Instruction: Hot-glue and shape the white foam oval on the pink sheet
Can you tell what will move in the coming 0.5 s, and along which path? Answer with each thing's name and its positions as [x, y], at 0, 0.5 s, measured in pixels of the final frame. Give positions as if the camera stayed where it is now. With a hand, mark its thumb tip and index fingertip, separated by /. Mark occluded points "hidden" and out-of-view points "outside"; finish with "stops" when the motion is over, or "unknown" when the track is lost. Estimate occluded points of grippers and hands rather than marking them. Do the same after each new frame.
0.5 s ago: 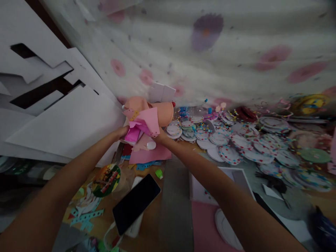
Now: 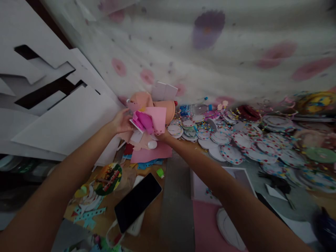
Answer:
bunch of pink paper sheets: [150, 121] [133, 143]
left hand: [132, 110]/[136, 115] [126, 95]/[127, 92]
right hand: [148, 131]/[148, 126] [142, 152]/[140, 142]

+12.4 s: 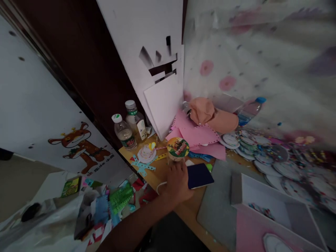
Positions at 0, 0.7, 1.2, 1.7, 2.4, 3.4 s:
black smartphone: [197, 176] [202, 195] [200, 169] [211, 177] [206, 174] [206, 174]
shallow white box of beads: [273, 209] [273, 209] [273, 209] outside [262, 196] [253, 195]
bunch of pink paper sheets: [193, 134] [193, 134] [193, 134] [193, 134] [193, 134] [191, 123]
left hand: [191, 189]/[184, 161] [189, 205]/[185, 178] [193, 177]/[183, 161] [203, 184]/[194, 167] [258, 191]/[266, 191] [218, 135]/[223, 137]

